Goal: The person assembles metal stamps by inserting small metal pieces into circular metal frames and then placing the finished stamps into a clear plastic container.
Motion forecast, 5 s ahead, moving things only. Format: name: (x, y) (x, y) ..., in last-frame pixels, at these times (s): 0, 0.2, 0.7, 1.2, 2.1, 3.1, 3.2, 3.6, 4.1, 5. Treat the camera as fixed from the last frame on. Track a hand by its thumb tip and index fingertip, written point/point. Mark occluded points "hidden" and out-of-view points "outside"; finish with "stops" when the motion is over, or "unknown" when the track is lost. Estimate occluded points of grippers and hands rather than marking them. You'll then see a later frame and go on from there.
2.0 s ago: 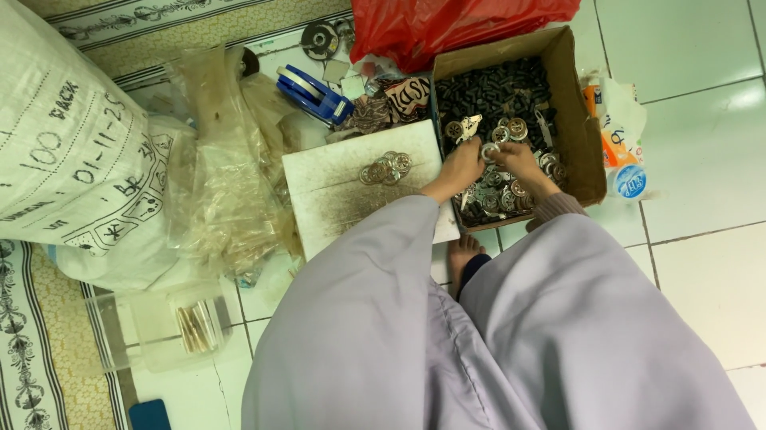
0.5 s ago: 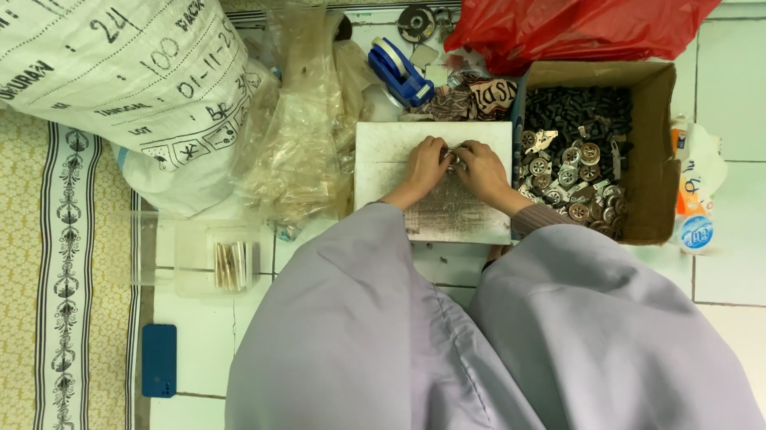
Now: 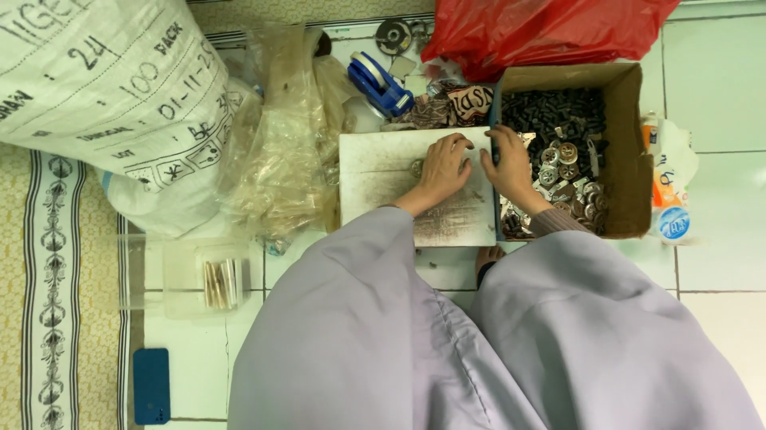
round silver metal stamp: hidden hidden hidden hidden (536, 133) (446, 129) (446, 131) (450, 163) hidden hidden
left hand: (468, 160)/(472, 146) (522, 178)/(534, 163) (510, 204)/(517, 196) (515, 199)/(515, 198) (537, 130)/(535, 124) (440, 119)/(442, 110) (443, 128)/(448, 119) (441, 165)/(447, 158) (471, 154)/(478, 143) (514, 216)/(522, 206)
right hand: (483, 150)/(487, 131) (535, 158)/(544, 142) (536, 212)/(536, 194) (544, 202)/(542, 193) (542, 128)/(538, 125) (453, 132)/(451, 122) (455, 136)/(453, 128) (457, 173)/(448, 163) (477, 167)/(473, 148) (542, 224)/(538, 206)

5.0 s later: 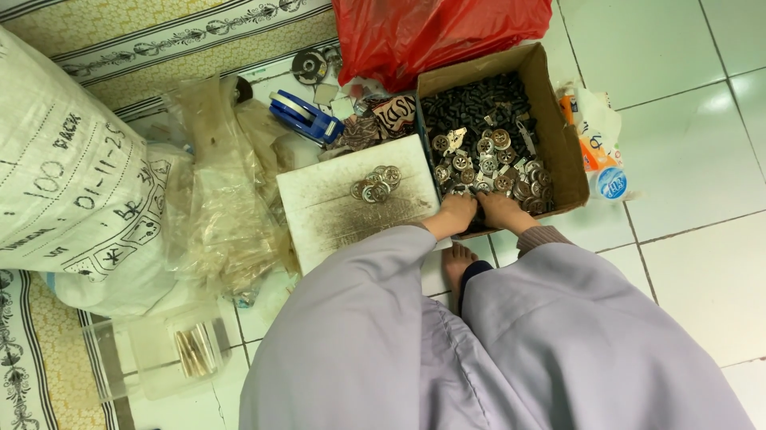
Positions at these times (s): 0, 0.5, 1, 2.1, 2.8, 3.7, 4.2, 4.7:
round silver metal stamp: hidden hidden (461, 145) (371, 183) (373, 183) hidden hidden hidden
left hand: (463, 216)/(468, 204) (479, 211)/(474, 212) (462, 145)/(458, 142) (373, 189)/(365, 183) (365, 192)/(354, 184) (231, 270)/(192, 255) (247, 246)/(234, 235) (238, 245)/(232, 235)
right hand: (487, 219)/(480, 202) (482, 204)/(481, 189) (466, 148)/(466, 146) (381, 189)/(380, 177) (384, 188)/(379, 170) (242, 247)/(227, 216) (237, 239)/(217, 219) (243, 241)/(220, 240)

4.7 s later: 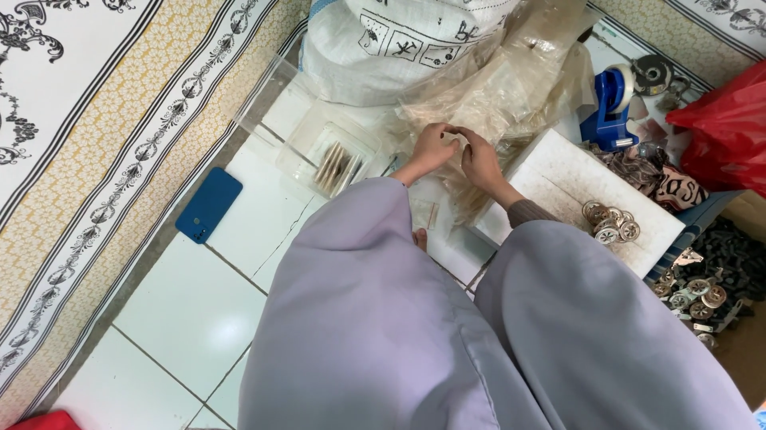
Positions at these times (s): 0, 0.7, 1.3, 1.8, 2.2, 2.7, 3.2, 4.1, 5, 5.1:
small clear plastic bag: hidden hidden hidden hidden (495, 97) (511, 83) (517, 86) (606, 157) (620, 172) (616, 174)
left hand: (459, 143)/(458, 130) (469, 165)/(467, 161) (436, 155)/(436, 132) (436, 150)/(436, 144) (439, 155)/(447, 141) (456, 99)/(459, 95) (466, 103)/(472, 96) (582, 165)/(580, 151) (597, 206)/(601, 189) (589, 209)/(594, 193)
right hand: (467, 145)/(453, 125) (503, 124)/(513, 110) (477, 158)/(487, 132) (470, 148)/(464, 124) (468, 116)/(471, 115) (516, 97)/(524, 95) (492, 125)/(501, 130) (579, 213)/(579, 197) (618, 210)/(622, 187) (622, 201)/(617, 184)

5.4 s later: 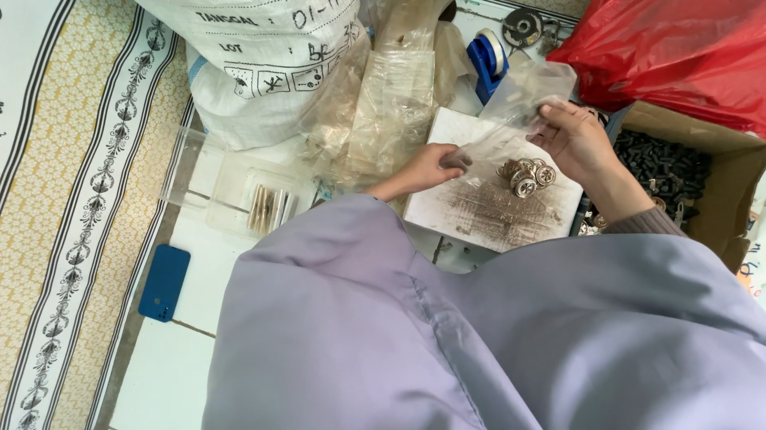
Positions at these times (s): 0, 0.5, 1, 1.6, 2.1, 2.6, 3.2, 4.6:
small clear plastic bag: (515, 111) (491, 116) (464, 125) (476, 129) (481, 129) (479, 134) (475, 134) (474, 127)
round silver metal stamp: hidden hidden (519, 170) (525, 154) (492, 135) (493, 136) (485, 138) (499, 108)
left hand: (466, 179)/(469, 164) (479, 115)/(482, 100) (444, 134)/(444, 123) (454, 146)/(454, 134) (475, 148)/(475, 137) (485, 130)/(482, 123) (474, 140)/(473, 125) (484, 101)/(478, 99)
right hand: (542, 109)/(540, 105) (507, 142)/(503, 131) (523, 186)/(510, 166) (529, 147)/(526, 140) (501, 130)/(499, 123) (499, 134)/(497, 123) (493, 132)/(490, 128) (509, 111)/(510, 98)

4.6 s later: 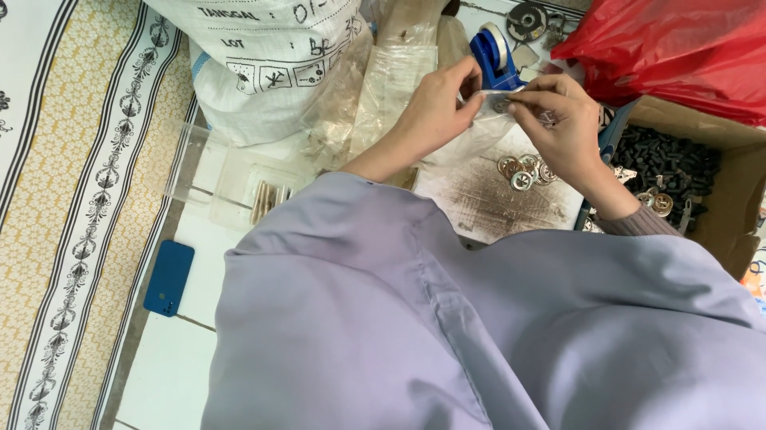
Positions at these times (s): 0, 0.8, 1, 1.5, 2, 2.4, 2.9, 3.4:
small clear plastic bag: (474, 123) (459, 92) (477, 104) (520, 112) (526, 131) (526, 136) (478, 75) (516, 133)
round silver metal stamp: (499, 104) (437, 107) (456, 117) (488, 123) hidden hidden hidden hidden
pair of round metal stamps: (522, 179) (522, 179) (523, 178) (530, 170) (596, 117) (558, 120) (591, 92) (528, 132)
left hand: (483, 96)/(478, 94) (445, 85)/(435, 92) (463, 98)/(450, 104) (498, 98)/(480, 105) (511, 116)/(499, 120) (515, 122)/(505, 121) (454, 64)/(444, 68) (501, 126)/(494, 123)
right hand: (509, 106)/(510, 93) (520, 193)/(510, 164) (520, 189)/(518, 164) (530, 175)/(533, 166) (606, 114)/(604, 98) (555, 129)/(556, 111) (601, 86)/(614, 74) (525, 136)/(531, 122)

